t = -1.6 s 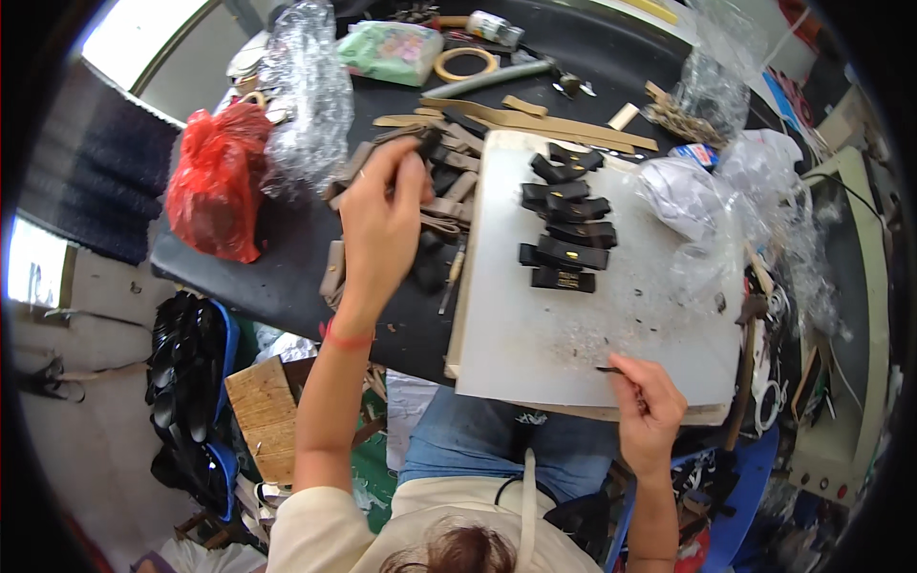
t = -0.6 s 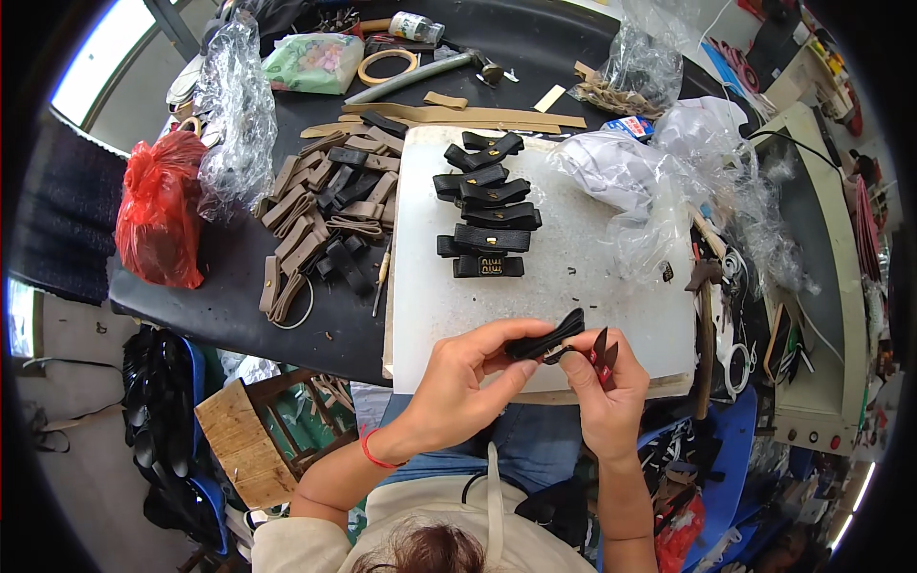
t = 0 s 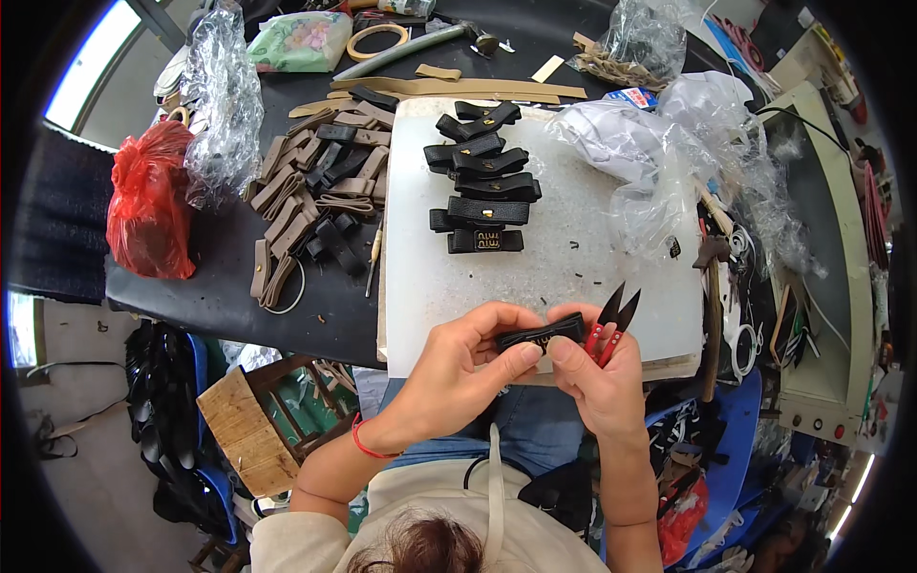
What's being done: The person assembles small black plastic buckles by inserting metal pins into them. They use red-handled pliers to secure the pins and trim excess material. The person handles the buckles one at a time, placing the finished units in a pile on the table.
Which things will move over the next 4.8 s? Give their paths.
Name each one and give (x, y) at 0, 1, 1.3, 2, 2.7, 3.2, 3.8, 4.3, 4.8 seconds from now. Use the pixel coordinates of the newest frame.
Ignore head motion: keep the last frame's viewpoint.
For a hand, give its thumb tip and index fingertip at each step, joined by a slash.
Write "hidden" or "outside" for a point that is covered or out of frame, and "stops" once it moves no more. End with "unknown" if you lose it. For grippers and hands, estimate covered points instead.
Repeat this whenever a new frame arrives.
red-handled thread snips: (609, 329) (551, 352) (549, 364) (659, 256) (595, 391) (549, 397) (589, 372) (611, 355) (611, 329)
black ribbon bow: (540, 335) (521, 336) (527, 348) (487, 178) (454, 186) stops
black ribbon bow: (338, 245) (338, 245) (338, 245) (338, 245) (338, 245) (338, 245) (448, 287) (538, 327) (538, 332)
gold logo buckle: (543, 344) hidden hidden hidden (448, 183) stops
gold logo buckle: hidden hidden hidden hidden (551, 367) (508, 340) (523, 359) (551, 349) (541, 342)
left hand: (537, 351)/(540, 322) (521, 358)/(534, 312) (517, 371)/(535, 333) (478, 196)/(499, 153) (545, 352)/(547, 350) (492, 332)/(506, 326) (439, 313)/(448, 275) (525, 364)/(534, 313) (532, 354)/(535, 323)
right hand: (556, 346)/(554, 317) (543, 368)/(563, 342) (554, 353)/(562, 362) (672, 262)/(673, 237) (560, 370)/(558, 348) (526, 349)/(522, 324) (533, 367)/(537, 342) (559, 350)/(558, 341) (551, 347)/(560, 306)

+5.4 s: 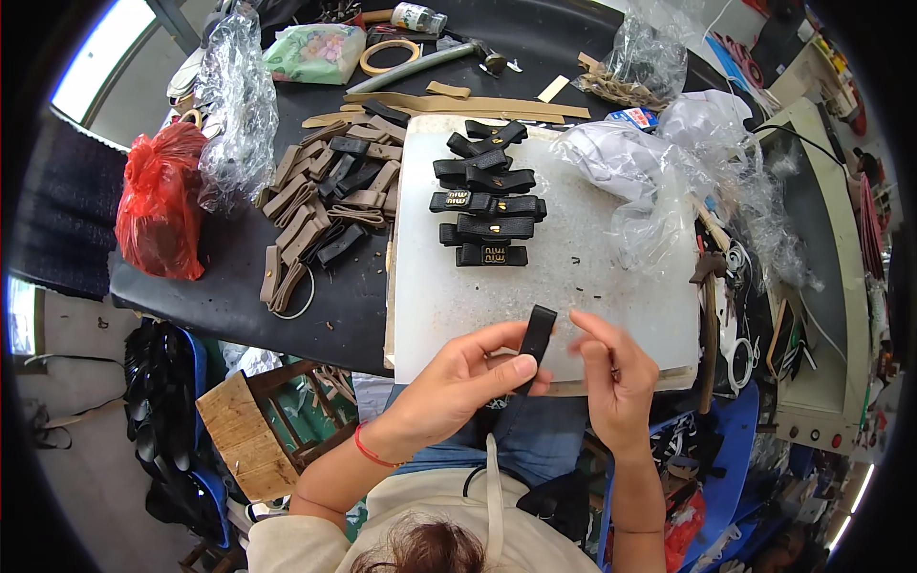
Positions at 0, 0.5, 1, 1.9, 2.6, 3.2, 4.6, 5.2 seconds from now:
red-handled thread snips: (613, 372) (544, 362) (565, 371) (651, 217) (667, 223) (621, 325) (619, 373) (562, 431)
black ribbon bow: (533, 347) (523, 355) (517, 339) (490, 184) stops
bunch of black ribbon bows: (350, 170) (350, 170) (350, 170) (360, 160) (346, 170) (503, 299) (504, 281) (504, 281)
clear plastic bag with white paper: (628, 183) (628, 183) (628, 183) (620, 178) (627, 176) (615, 131) stops
gold logo buckle: hidden hidden hidden hidden hidden (612, 302) (569, 375) (542, 379)
left hand: (530, 360)/(546, 332) (515, 365)/(530, 326) (504, 349)/(526, 329) (359, 161)/(366, 130) (350, 182)/(343, 145) (495, 323)/(507, 252) (556, 385)/(563, 369) (533, 376)/(531, 388)
right hand: (573, 352)/(578, 318) (549, 367)/(561, 370) (556, 372)/(573, 379) (645, 213)/(649, 184) (670, 232)/(675, 212) (615, 322)/(626, 281) (576, 378)/(577, 360) (556, 404)/(554, 373)

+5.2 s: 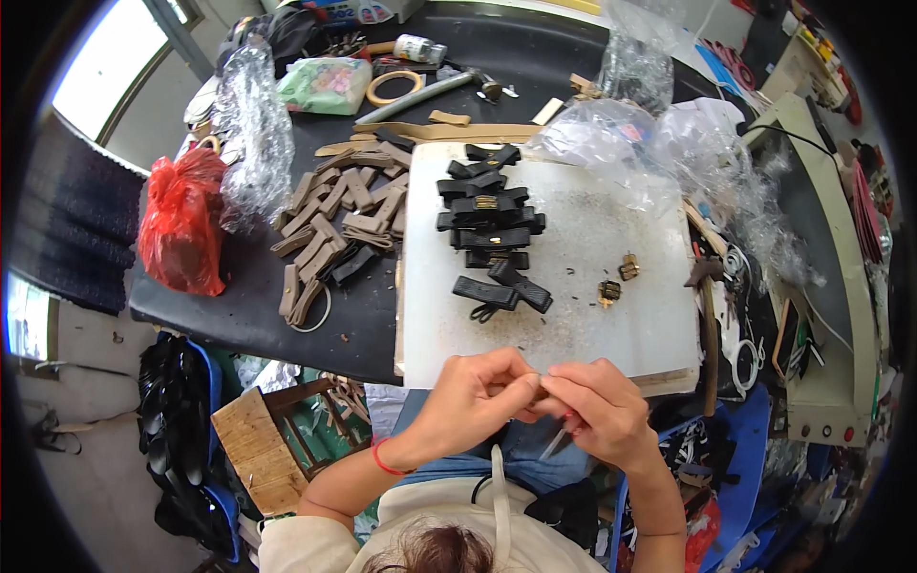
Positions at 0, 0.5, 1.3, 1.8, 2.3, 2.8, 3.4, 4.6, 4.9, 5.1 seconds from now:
red-handled thread snips: (562, 430) (592, 396) (571, 400) (585, 363) (594, 355) (570, 365) (546, 376) (610, 344) (620, 303) (645, 303)
black ribbon bow: (352, 264) (360, 262) (495, 343) (534, 360) (538, 371) (518, 355) (523, 368) (497, 290) (500, 250) (489, 256)
gold logo buckle: (542, 381) (569, 360) (519, 389) (539, 377) (542, 378) hidden hidden hidden hidden hidden
gold logo buckle: (609, 291) (609, 291) (609, 291) (609, 291) (609, 291) (609, 291) (609, 291) (608, 284) (608, 282) (630, 273)
left hand: (533, 378)/(532, 391) (342, 266)/(342, 259) (487, 371)/(490, 329) (528, 389)/(531, 348) (530, 385)/(535, 360) (509, 358)/(526, 333) (518, 381)/(534, 348) (493, 302)/(494, 280) (492, 268)/(494, 246) (524, 317)/(539, 295)
right hand: (557, 405)/(551, 373) (574, 372)/(574, 340) (521, 397)/(527, 373) (548, 376)/(551, 361) (547, 376)/(543, 346) (554, 381)/(578, 342) (552, 379)/(556, 390) (564, 339)/(582, 297) (610, 300)/(617, 283) (636, 287)/(639, 276)

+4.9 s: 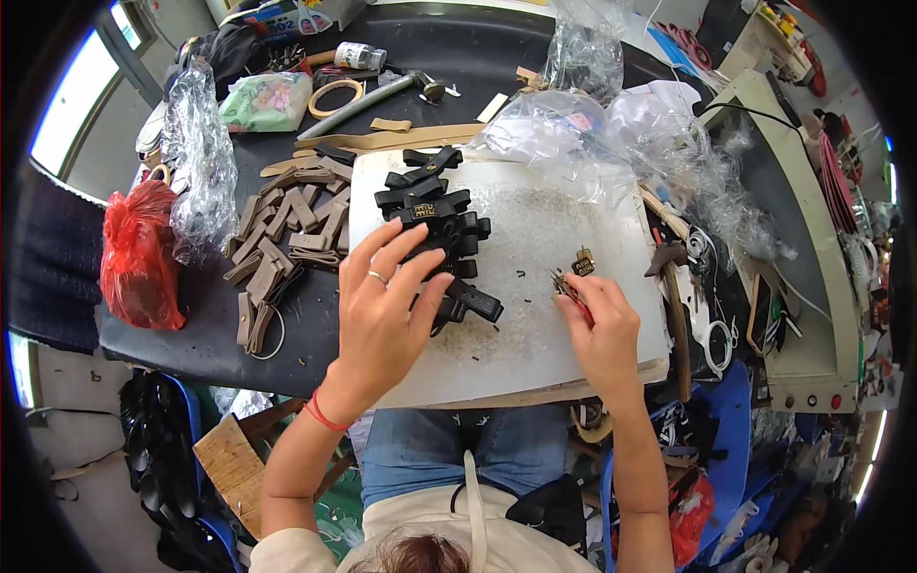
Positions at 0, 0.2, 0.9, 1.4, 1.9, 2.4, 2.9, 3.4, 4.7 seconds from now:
red-handled thread snips: (576, 301) (603, 299) (514, 402) (532, 398) (535, 403) (544, 378) (542, 354) (556, 364) (500, 389)
black ribbon bow: (441, 262) (426, 273) stops
black ribbon bow: (288, 284) (288, 284) (288, 284) (288, 284) (358, 298) (488, 357) (483, 373) (497, 390) (477, 373)
gold logo buckle: (560, 282) (583, 270) (492, 376) (497, 371) (487, 389) (496, 378) (485, 385) (492, 402) hidden
left hand: (436, 281)/(434, 259) (472, 329)/(482, 307) (482, 359)/(493, 363) (411, 350)/(419, 343) (344, 327)/(342, 308) (477, 389)/(483, 350) (480, 401)/(477, 367) (483, 411)/(485, 379) (471, 396)/(475, 354)
right hand: (566, 299)/(571, 281) (592, 283)/(594, 272) (517, 387)/(497, 359) (518, 379)/(502, 354) (507, 398)/(495, 380) (505, 383)/(506, 366) (496, 381)/(506, 338) (507, 400)/(500, 377) (506, 384)/(512, 394)

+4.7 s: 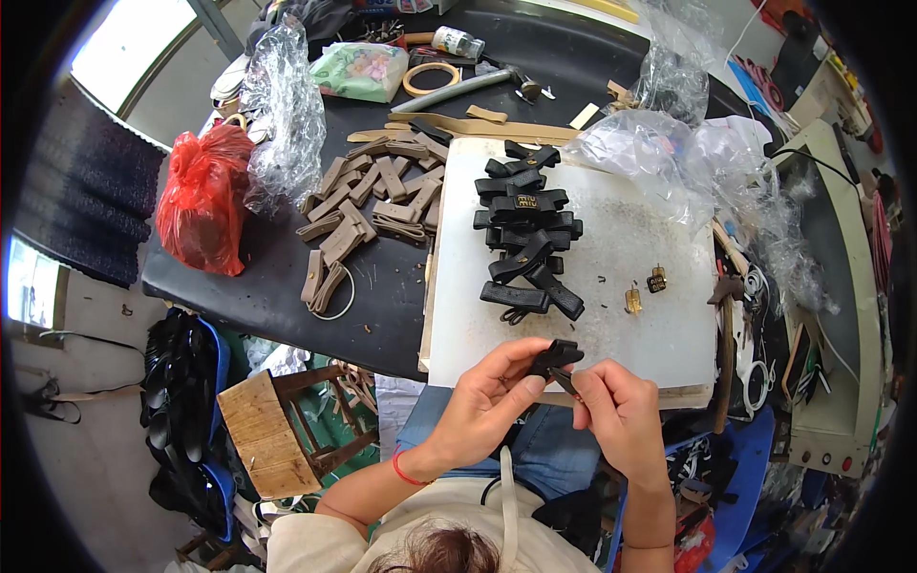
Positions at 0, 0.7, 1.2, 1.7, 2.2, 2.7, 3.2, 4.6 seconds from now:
red-handled thread snips: (566, 382) (634, 307) (631, 359) (590, 416) (662, 374) (634, 393) (629, 384) (590, 382)
black ribbon bow: (552, 362) (535, 228) (527, 235) stops
black ribbon bow: (431, 132) (431, 132) (431, 132) (431, 132) (424, 132) (543, 330) (572, 363) (554, 358)
gold logo buckle: (633, 301) (630, 300) (587, 365) (562, 361) (639, 344) (583, 378) (582, 379) hidden
left hand: (541, 384)/(552, 345) (535, 244)/(545, 202) (574, 357)/(577, 356) (556, 360)/(556, 367) (399, 133)/(422, 117) (508, 330)/(530, 316) (551, 386)/(564, 354) (551, 366)/(566, 339)
right hand: (573, 378)/(575, 390) (640, 313)/(636, 285) (592, 363)/(593, 346) (561, 389)/(570, 353) (637, 352)/(639, 335) (577, 393)/(582, 370) (581, 384)/(593, 366) (578, 391)/(600, 359)

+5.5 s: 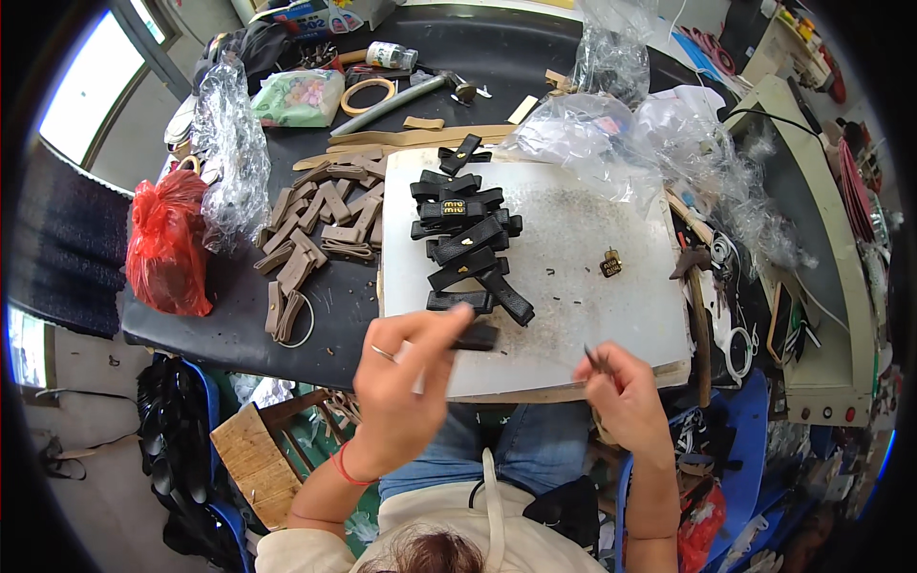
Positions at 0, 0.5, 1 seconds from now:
red-handled thread snips: (598, 364) (563, 396) (583, 299)
black ribbon bow: (470, 337) (517, 380) (482, 261)
left hand: (449, 351)/(469, 312) (501, 384)/(512, 355) (496, 291)/(478, 227)
right hand: (564, 378)/(561, 373) (528, 393)/(528, 355) (565, 318)/(590, 284)

